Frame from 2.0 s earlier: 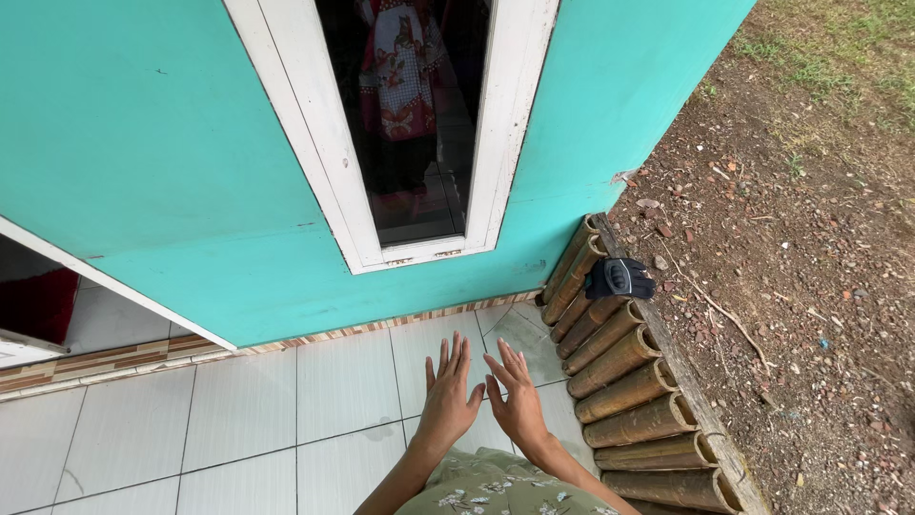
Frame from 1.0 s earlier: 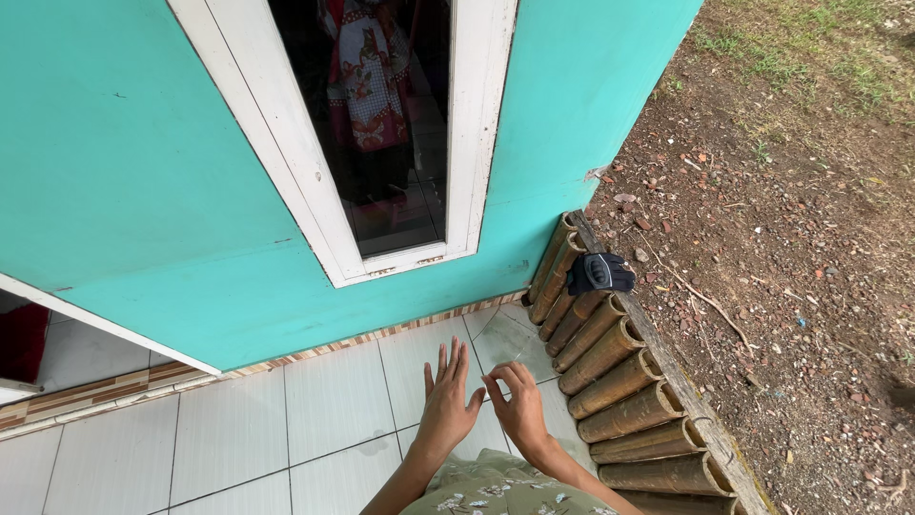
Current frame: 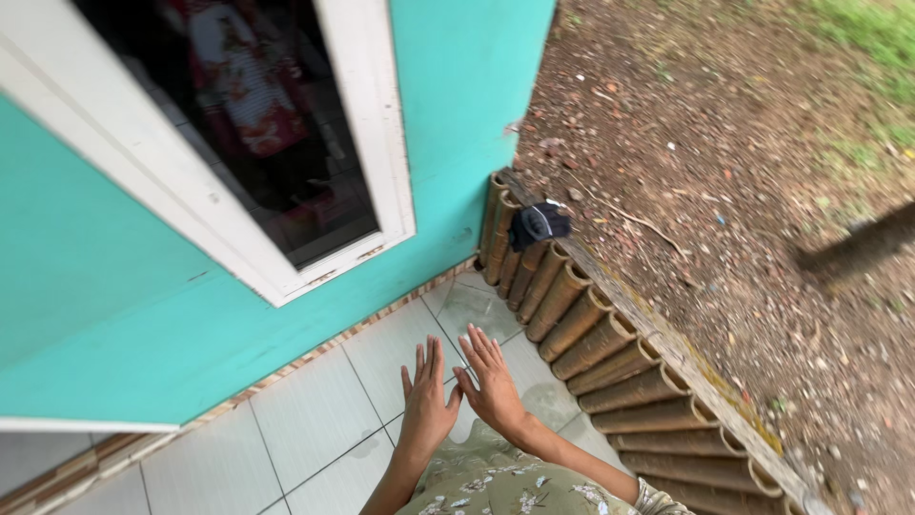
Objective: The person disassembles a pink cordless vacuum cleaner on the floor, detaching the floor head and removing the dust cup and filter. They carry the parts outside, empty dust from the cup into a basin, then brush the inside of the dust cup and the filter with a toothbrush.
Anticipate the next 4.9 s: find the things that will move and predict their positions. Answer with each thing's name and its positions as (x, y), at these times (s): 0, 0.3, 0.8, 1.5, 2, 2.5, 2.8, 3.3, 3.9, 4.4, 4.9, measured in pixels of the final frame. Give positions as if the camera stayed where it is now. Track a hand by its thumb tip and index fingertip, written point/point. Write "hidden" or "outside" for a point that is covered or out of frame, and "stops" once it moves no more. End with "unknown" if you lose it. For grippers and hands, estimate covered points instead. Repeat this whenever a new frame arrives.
left hand: (459, 386)/(435, 340) (479, 419)/(466, 372) outside outside outside outside outside outside outside outside outside
right hand: (457, 371)/(460, 337) (490, 393)/(503, 365) outside outside outside outside outside outside outside outside outside

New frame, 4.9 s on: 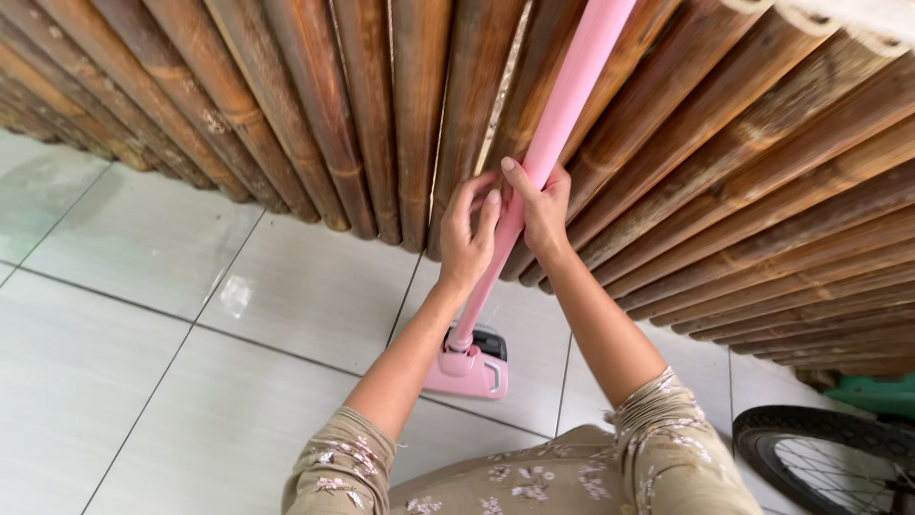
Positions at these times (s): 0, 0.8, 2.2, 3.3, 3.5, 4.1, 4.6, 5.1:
pink vacuum body with clear dust cup and upper tube: hidden outside outside (252, 190) (371, 194) (530, 273) (521, 324) (516, 322)
pink vacuum floor head with lower tube: (463, 372) (484, 377) (543, 402) (418, 331) stops
dark translucent mop water tank: (480, 343) (483, 344) hidden (424, 302) stops
left hand: (496, 195)/(494, 178) outside (169, 193)/(185, 230) (373, 292)/(359, 311) (435, 310)/(428, 321) (558, 400)/(555, 352) (468, 315)/(488, 319) (472, 326)/(488, 332)
right hand: (513, 167)/(513, 170) (454, 180)/(469, 207) (424, 315)/(435, 310) (390, 186)/(420, 139) (452, 268)/(442, 202) (551, 362)/(565, 300) (557, 392)/(564, 340) (546, 386)/(555, 337)

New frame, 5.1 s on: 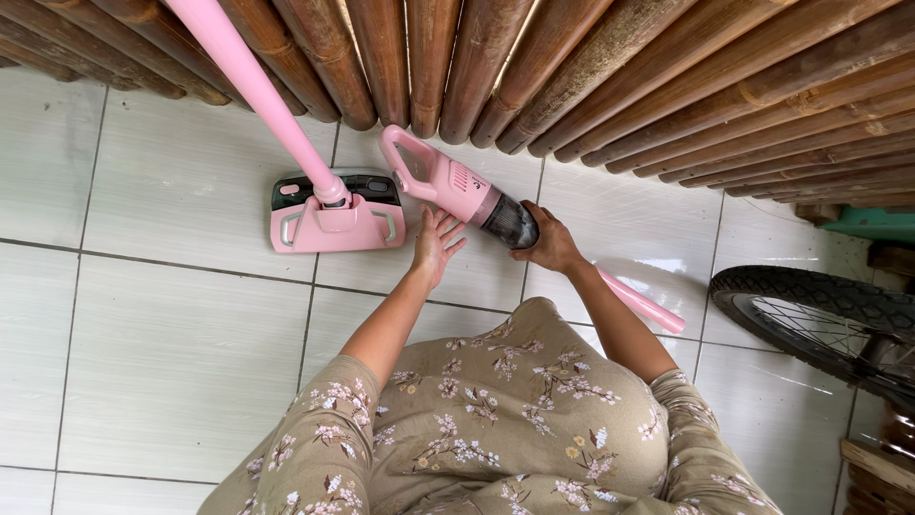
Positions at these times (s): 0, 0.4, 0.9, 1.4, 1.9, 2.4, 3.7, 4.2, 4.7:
pink vacuum body with clear dust cup and upper tube: (469, 196) (464, 193) (450, 186) stops
pink vacuum floor head with lower tube: (337, 226) (337, 226) (319, 234) (354, 239) (273, 237) (216, 214) (220, 223) (225, 221) (186, 209)
dark translucent mop water tank: (343, 189) (343, 189) (284, 197) (350, 205) (312, 226) (258, 243) (267, 266) (268, 271) (219, 244)
grey-blue mop pad with white backing: hidden hidden hidden hidden hidden (288, 256) (290, 274) (282, 284) (223, 262)
left hand: (422, 203)/(446, 203) (429, 205)/(445, 207) (352, 239)/(351, 236) (300, 259)/(298, 256) (249, 259)/(285, 256) (244, 247)/(228, 237) (248, 259)/(233, 242) (251, 269)/(240, 251) (270, 267)/(217, 230)
right hand: (513, 259)/(522, 202) (513, 256)/(522, 198) (347, 218)/(313, 206) (372, 180)/(366, 167) (366, 229)/(356, 202) (318, 255)/(335, 248) (330, 235)/(263, 190) (333, 230)/(261, 193) (302, 250)/(252, 189)

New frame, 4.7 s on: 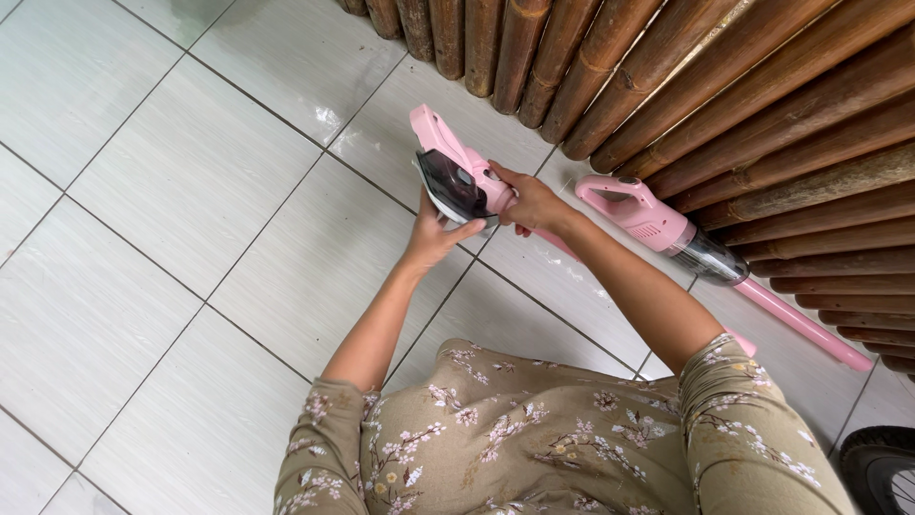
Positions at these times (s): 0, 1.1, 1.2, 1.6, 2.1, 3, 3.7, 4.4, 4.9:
pink vacuum floor head with lower tube: (455, 149) (483, 189) (484, 180) (454, 159) (451, 156) (456, 151) stops
dark translucent mop water tank: (453, 186) (443, 228) (444, 233) (440, 245) (436, 235) (434, 216) (434, 234) stops
grey-blue mop pad with white backing: (440, 202) (425, 239) (427, 245) (418, 250) (420, 247) (445, 197) (460, 235) stops
left hand: (477, 221)/(449, 177) (451, 233)/(452, 217) (449, 236)/(449, 222) (444, 244)/(437, 232) (429, 228)/(418, 216) (425, 188)/(423, 181) (427, 183)/(471, 200) (440, 184)/(472, 213) (434, 169)/(474, 185)
right hand: (504, 221)/(489, 161) (489, 219)/(499, 186) (494, 218)/(506, 175) (486, 203)/(488, 153) (478, 208)/(476, 159) (449, 199)/(449, 203) (459, 174)/(466, 161) (486, 160)/(480, 166) (464, 176)/(466, 164)

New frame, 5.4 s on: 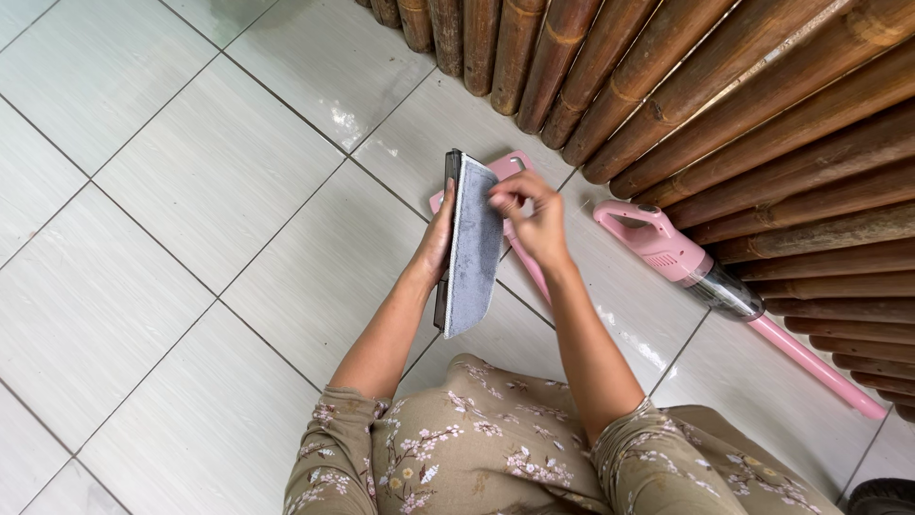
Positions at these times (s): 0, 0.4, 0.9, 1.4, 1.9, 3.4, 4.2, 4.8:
pink vacuum floor head with lower tube: (500, 170) (500, 170) (500, 170) (500, 170) (500, 170) (486, 186) (424, 164) (443, 156)
dark translucent mop water tank: (446, 246) (444, 242) (450, 247) (435, 254) (403, 199) (410, 263) (399, 265) (415, 251)
grey-blue mop pad with white backing: (473, 248) (473, 245) (477, 250) (459, 251) (414, 278) (453, 250) stops
left hand: (447, 182)/(486, 192) (443, 178)/(491, 191) (445, 181)/(484, 190) (432, 176)/(472, 187) (361, 147)/(417, 177) (427, 221)/(438, 232) (404, 215)/(435, 228) (405, 215)/(434, 222)
right hand: (497, 199)/(501, 195) (506, 193)/(508, 191) (507, 181)/(509, 169) (464, 200)/(475, 198) (428, 311)/(428, 306) (528, 266)/(537, 244) (477, 231)/(489, 199) (470, 215)/(480, 197)

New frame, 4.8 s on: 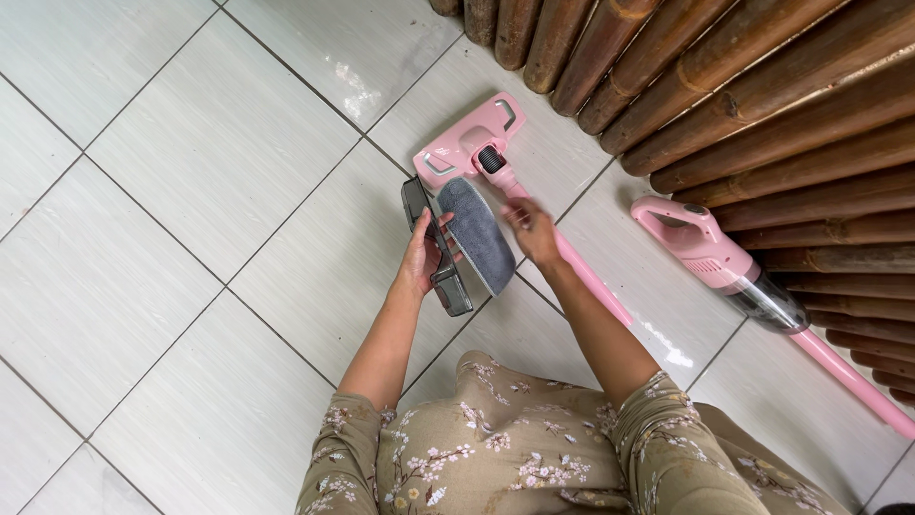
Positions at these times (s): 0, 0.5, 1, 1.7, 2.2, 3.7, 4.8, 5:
pink vacuum body with clear dust cup and upper tube: (719, 262) (719, 262) (719, 262) (698, 261) (659, 229) (622, 189) (701, 272) (655, 284)
dark translucent mop water tank: (436, 246) (415, 248) (415, 246) (419, 245) (419, 245) (419, 245) (419, 245) hidden
grey-blue mop pad with white backing: (478, 235) (444, 222) (445, 228) (445, 228) (445, 228) (445, 228) hidden hidden
left hand: (426, 206)/(456, 212) (405, 219)/(382, 228) (414, 219)/(359, 223) (682, 324)/(673, 278) (693, 283)/(673, 281) (634, 222)/(603, 204) (590, 323)/(612, 236) (553, 329)/(577, 257)
right hand: (496, 206)/(507, 187) (452, 222)/(449, 189) (566, 243)/(561, 224) (749, 322)/(759, 315) (685, 327)/(692, 328) (655, 303)/(667, 299) (760, 267)/(767, 223) (710, 296)/(716, 260)

